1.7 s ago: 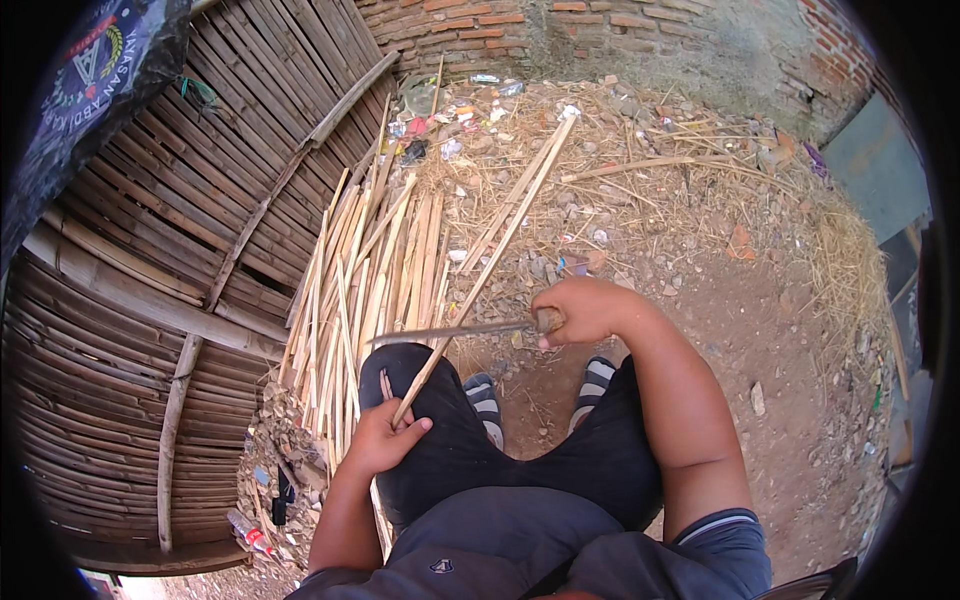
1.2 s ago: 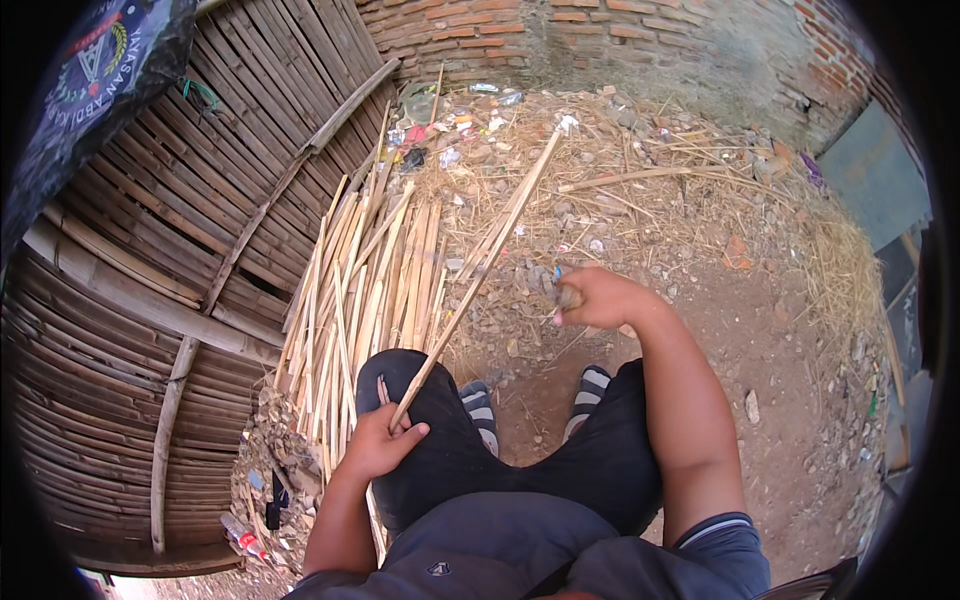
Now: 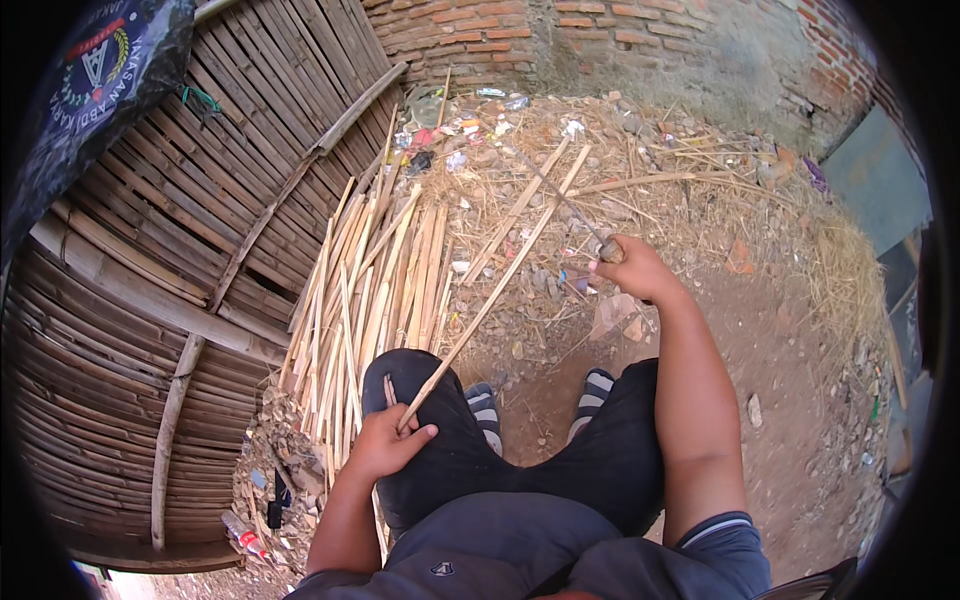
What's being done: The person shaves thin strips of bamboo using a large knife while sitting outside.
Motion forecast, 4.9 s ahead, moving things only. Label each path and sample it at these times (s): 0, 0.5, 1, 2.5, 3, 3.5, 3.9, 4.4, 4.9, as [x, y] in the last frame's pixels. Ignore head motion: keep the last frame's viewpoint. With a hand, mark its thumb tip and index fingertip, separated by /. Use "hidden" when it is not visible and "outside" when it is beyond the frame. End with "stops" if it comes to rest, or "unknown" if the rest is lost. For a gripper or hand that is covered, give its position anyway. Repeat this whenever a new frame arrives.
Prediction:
large machete knife: [570, 206] [494, 305] [452, 337] [455, 348] [459, 329] [531, 220] [476, 310] [467, 328] [518, 235]
right hand: [582, 276]/[593, 266] [554, 332]/[555, 305] [531, 352]/[535, 326] [538, 345]/[539, 325] [541, 339]/[541, 320] [580, 281]/[588, 264] [557, 324]/[555, 303] [548, 339]/[547, 318] [571, 288]/[580, 268]

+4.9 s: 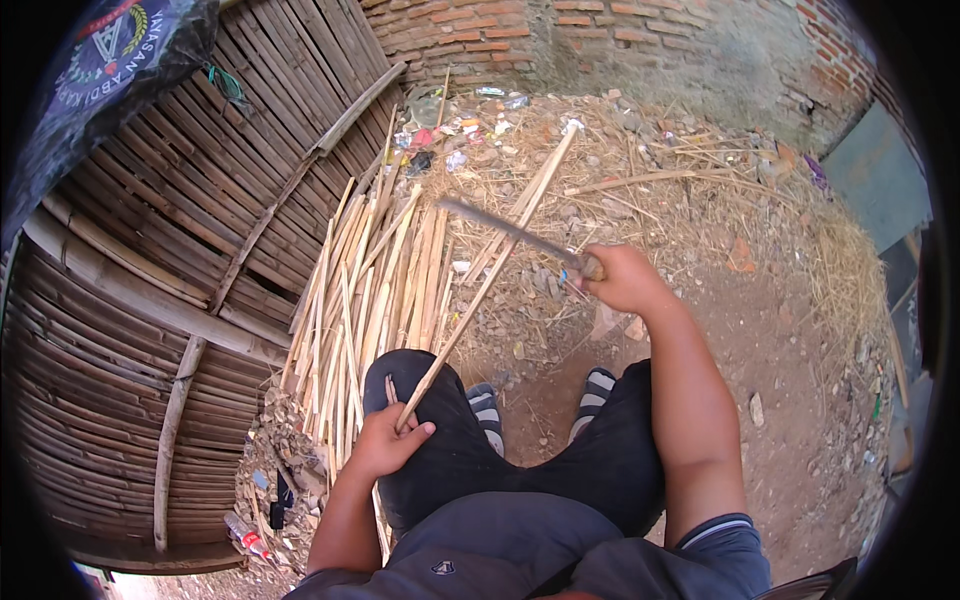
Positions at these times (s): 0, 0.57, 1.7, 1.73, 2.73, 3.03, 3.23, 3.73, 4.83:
large machete knife: [522, 234] [523, 226] [571, 159] [569, 158] [482, 200] [474, 206] [477, 220] [477, 255] [467, 256]
long thin bamboo strip: [487, 282] [486, 281] [519, 212] [516, 212] [469, 223] [473, 229] [478, 234] [496, 240] [481, 244]
left hand: [429, 430]/[410, 432] [429, 431]/[409, 434] [459, 287]/[428, 286] [454, 289]/[425, 289] [449, 288]/[427, 288] [446, 294]/[425, 296] [443, 300]/[420, 301] [459, 306]/[436, 305] [446, 306]/[420, 308]
right hand: [575, 288]/[584, 268] [571, 284]/[582, 267] [601, 234]/[613, 224] [599, 231]/[612, 223] [533, 250]/[557, 231] [537, 250]/[557, 233] [538, 263]/[558, 241] [559, 280]/[564, 263] [552, 279]/[557, 263]

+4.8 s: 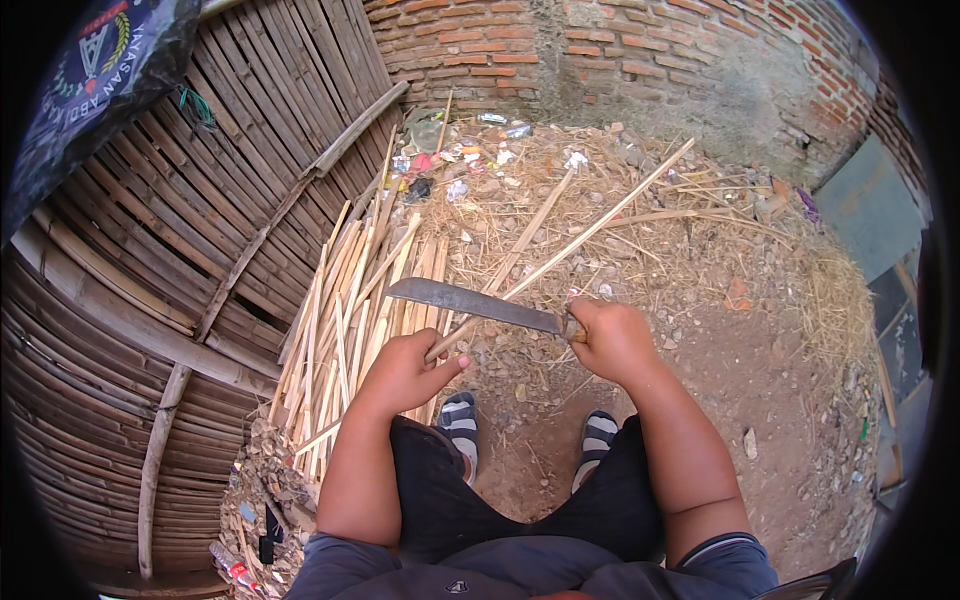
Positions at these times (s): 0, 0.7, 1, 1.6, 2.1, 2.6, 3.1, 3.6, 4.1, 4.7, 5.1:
large machete knife: [487, 307] [525, 264] [529, 264] [521, 272] [572, 224] [571, 225] [502, 293] [482, 324] [511, 281] [524, 274] [584, 221]
right hand: [575, 335]/[581, 319] [596, 317]/[602, 301] [590, 321]/[598, 308] [586, 323]/[590, 312] [604, 295]/[615, 289] [611, 292]/[624, 283] [582, 328]/[587, 315] [578, 347]/[576, 328] [588, 331]/[593, 316] [590, 324]/[598, 311] [621, 292]/[634, 284]

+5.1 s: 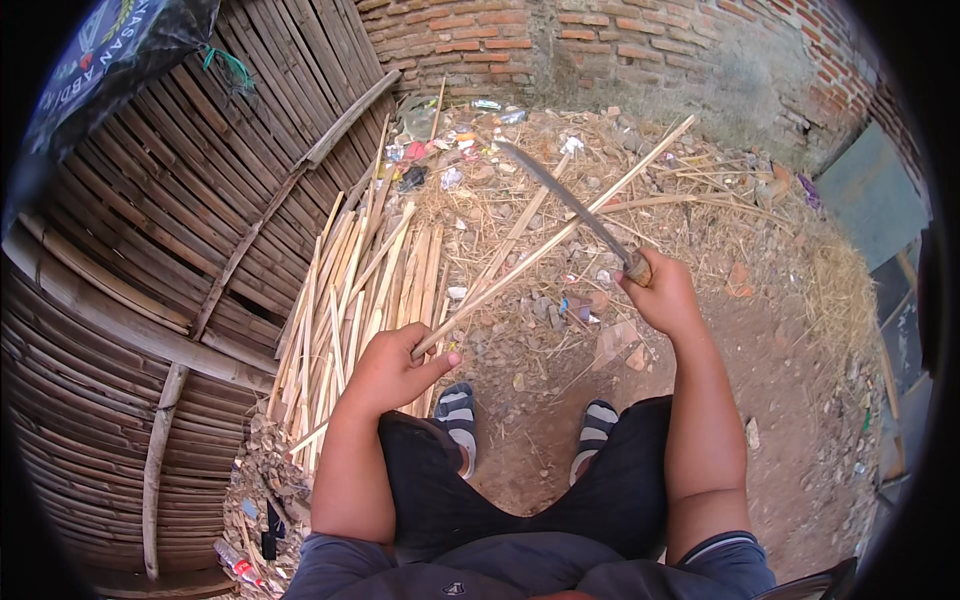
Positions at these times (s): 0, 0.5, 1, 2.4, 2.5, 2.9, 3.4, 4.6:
large machete knife: [576, 207] [497, 300] [479, 315] [523, 260] [577, 210] [485, 306] [505, 272] [545, 229]
right hand: [615, 279]/[629, 271] [572, 331]/[583, 314] [565, 333]/[573, 316] [591, 305]/[601, 290] [613, 282]/[627, 271] [574, 326]/[582, 312] [579, 313]/[585, 300] [597, 296]/[609, 282]

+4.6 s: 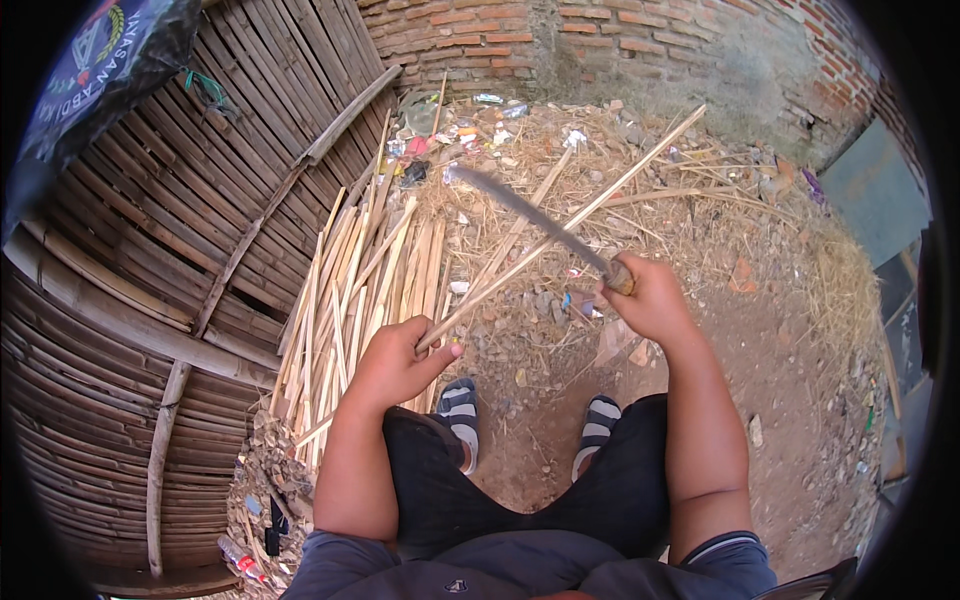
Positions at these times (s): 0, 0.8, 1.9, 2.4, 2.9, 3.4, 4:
large machete knife: [546, 223] [500, 285] [560, 209] [577, 203] [523, 261] [483, 310] [495, 280]
right hand: [599, 291]/[611, 277] [582, 317]/[590, 295] [604, 284]/[617, 271] [610, 273]/[624, 263] [591, 306]/[600, 289] [569, 329]/[578, 310] [576, 319]/[581, 303]

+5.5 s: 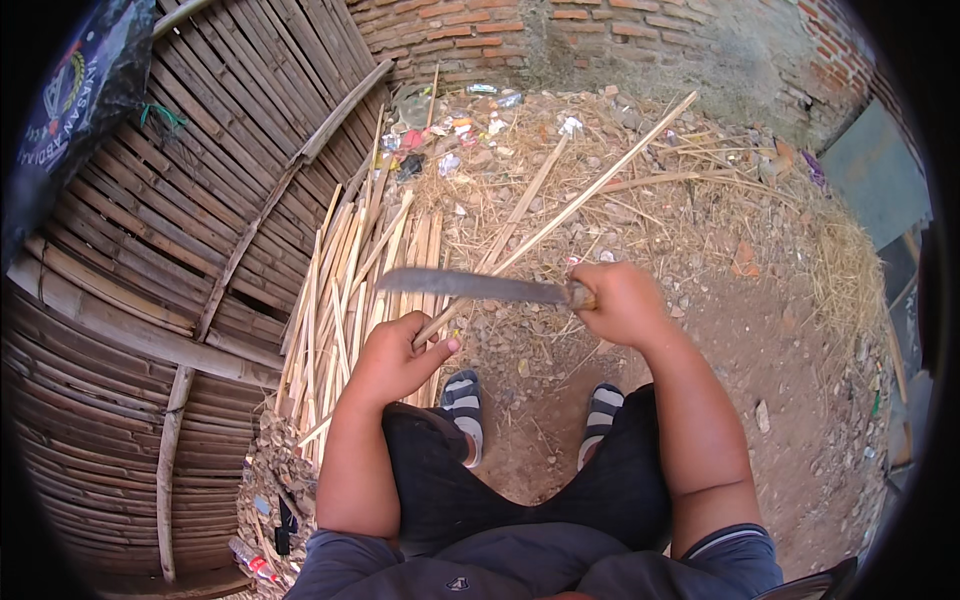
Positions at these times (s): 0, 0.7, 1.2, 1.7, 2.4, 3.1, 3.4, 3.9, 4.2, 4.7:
large machete knife: [485, 286] [529, 221] [470, 296] [517, 227] [523, 230] [528, 214] [555, 203] [481, 294] [616, 163] [500, 263]
right hand: [576, 302]/[581, 288] [594, 277]/[604, 264] [573, 309]/[572, 292] [589, 287]/[594, 270] [587, 285]/[595, 268] [583, 279]/[595, 263] [599, 272]/[612, 260] [570, 307]/[573, 291] [627, 245]/[641, 237] [588, 289]/[591, 273]

